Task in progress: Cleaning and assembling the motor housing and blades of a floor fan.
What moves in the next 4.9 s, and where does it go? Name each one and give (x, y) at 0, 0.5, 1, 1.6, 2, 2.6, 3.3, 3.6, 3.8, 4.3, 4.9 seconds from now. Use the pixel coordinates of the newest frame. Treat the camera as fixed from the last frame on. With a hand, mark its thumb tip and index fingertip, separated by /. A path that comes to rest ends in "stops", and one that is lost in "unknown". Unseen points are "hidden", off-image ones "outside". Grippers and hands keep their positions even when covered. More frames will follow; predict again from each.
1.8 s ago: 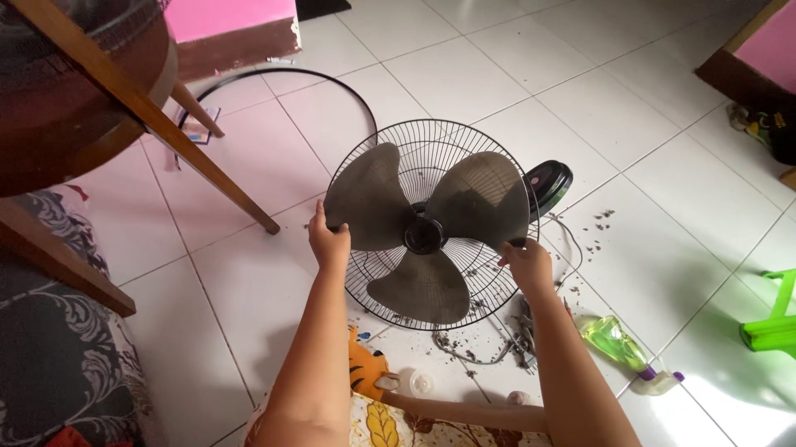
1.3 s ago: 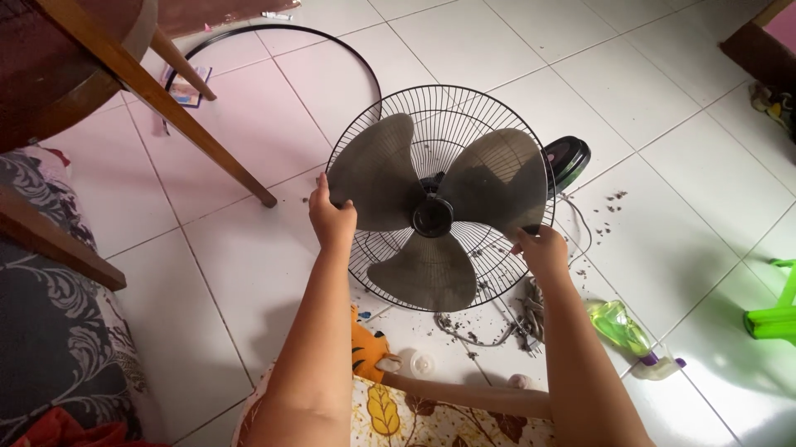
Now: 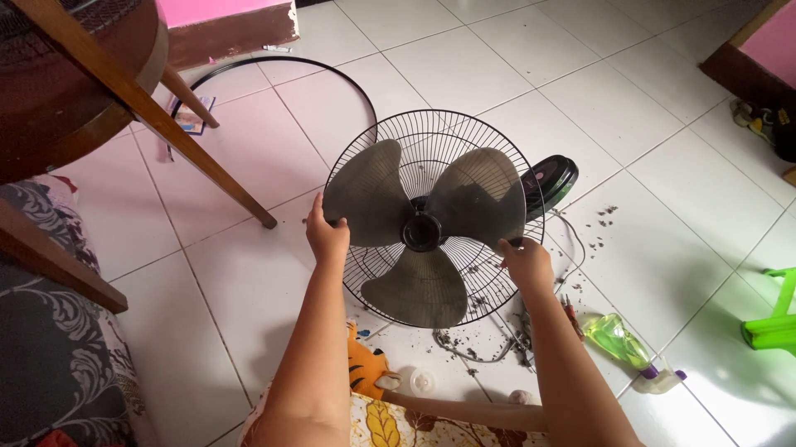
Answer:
grey three-blade fan propeller: (422, 231) (421, 231) (430, 230) (441, 235) (436, 237) (437, 235) (433, 228) (432, 227) (435, 230) stops
left hand: (343, 220)/(319, 194) (348, 222)/(316, 198) (356, 224)/(317, 206) (366, 236)/(326, 222) (374, 232)/(329, 200) (367, 220)/(333, 200) (366, 216)/(335, 202) (365, 218)/(330, 202) (368, 221)/(329, 203) (426, 250)/(420, 219) (433, 286)/(430, 250)
right hand: (501, 241)/(506, 247) (498, 243)/(514, 251) (505, 239)/(558, 211) (515, 236)/(559, 210) (437, 260)/(443, 224) (428, 253)/(455, 230) (421, 246)/(446, 214) (425, 249)/(444, 211) (442, 254)/(449, 213) (452, 255)/(461, 222) (453, 283)/(460, 249)

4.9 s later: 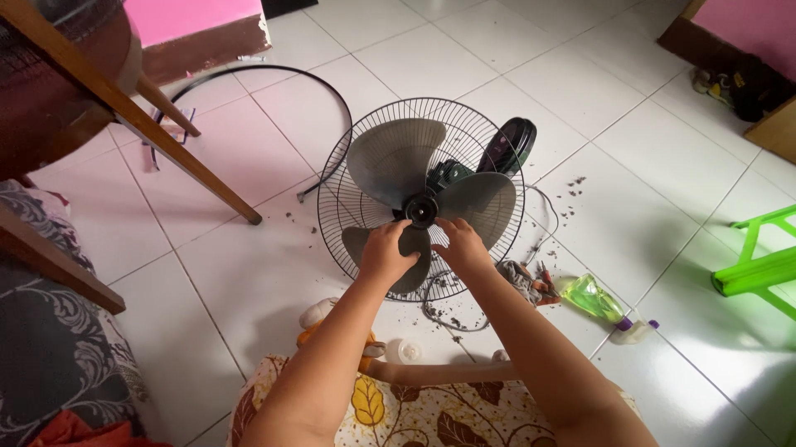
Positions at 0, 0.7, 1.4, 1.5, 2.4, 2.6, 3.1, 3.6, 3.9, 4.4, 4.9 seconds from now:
white plastic blade cap: (409, 351) (409, 351) (409, 351) (409, 351) (409, 351) (409, 351) (409, 351) (409, 351) (414, 321) (420, 275) (425, 245)
left hand: (416, 253)/(409, 219) (419, 278)/(414, 251) (412, 326)/(412, 305) (412, 326)/(412, 304) (401, 324)/(400, 306) (400, 327)/(396, 314) (398, 336)/(393, 329) (405, 329)/(405, 326) (407, 314)/(409, 314) (413, 269)/(412, 267) (415, 244)/(414, 243)
right hand: (434, 249)/(438, 218) (429, 267)/(429, 241) (429, 278)/(429, 260) (429, 278)/(430, 260) (424, 326)/(425, 311) (425, 326)/(427, 311) (420, 334)/(424, 326) (420, 334)/(426, 328) (422, 313)/(427, 308) (428, 270)/(429, 263) (435, 245)/(434, 238)

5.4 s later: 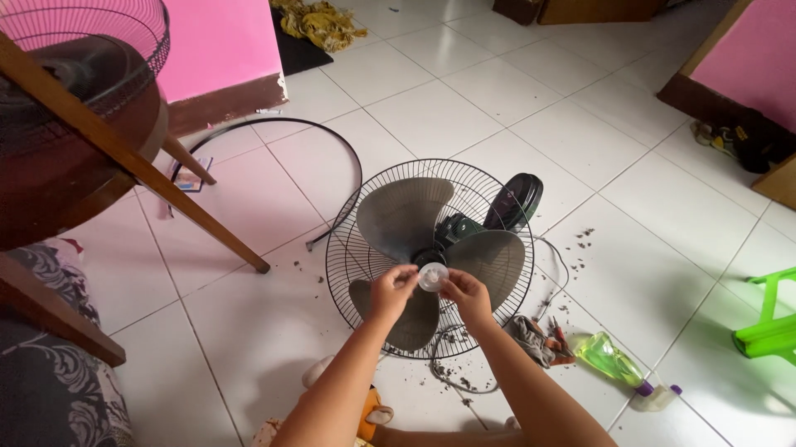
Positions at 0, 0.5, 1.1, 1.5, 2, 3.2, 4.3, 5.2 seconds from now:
black fan body with rear wire guard: (432, 252) (429, 248) (435, 256) (439, 266) (438, 275) (432, 265) stops
white plastic blade cap: (433, 277) (435, 270) (450, 269) (451, 275) (447, 280) stops
left hand: (416, 275)/(414, 269) (349, 266)/(319, 244) (340, 284)/(323, 246) (344, 311)/(330, 275) (351, 288)/(330, 262) (338, 277)/(340, 239) (361, 265)/(352, 259) (361, 266)/(351, 260)
right hand: (445, 280)/(442, 271) (448, 274)/(446, 267) (453, 278)/(459, 274) (447, 288)/(457, 266) (438, 299)/(452, 273) (446, 285)/(462, 282) (447, 294)/(445, 272) (435, 289)/(460, 286)

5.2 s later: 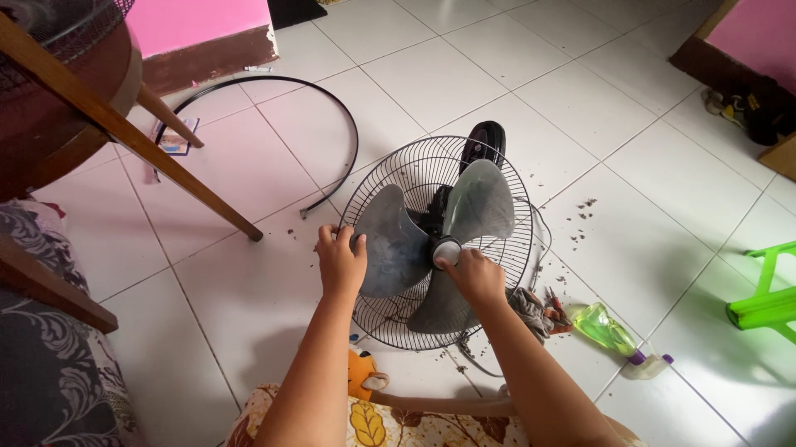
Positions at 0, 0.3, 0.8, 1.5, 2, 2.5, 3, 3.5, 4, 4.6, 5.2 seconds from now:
white plastic blade cap: (446, 253) (436, 259) (429, 261) stops
left hand: (363, 240)/(354, 233) (353, 237)/(342, 230) (342, 242)/(332, 236) stops
right hand: (439, 264)/(464, 261) (443, 275)/(440, 253) (426, 279)/(457, 256) (435, 282)/(425, 260) (437, 276)/(438, 259) (436, 279)/(440, 257) (435, 281)/(431, 261) (434, 276)/(430, 260) (432, 276)/(432, 261) (428, 277)/(442, 261) (431, 278)/(443, 258)

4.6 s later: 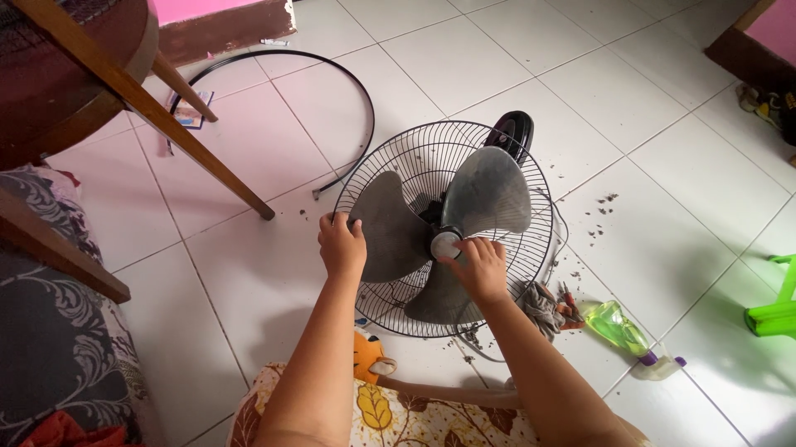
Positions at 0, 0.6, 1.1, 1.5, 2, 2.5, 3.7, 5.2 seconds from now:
right hand: (442, 260)/(458, 245) (445, 261)/(459, 242) (440, 262)/(464, 239) (441, 267)/(456, 229) (447, 264)/(452, 229) (439, 264)/(452, 229) (449, 260)/(443, 238) (430, 259)/(458, 249)

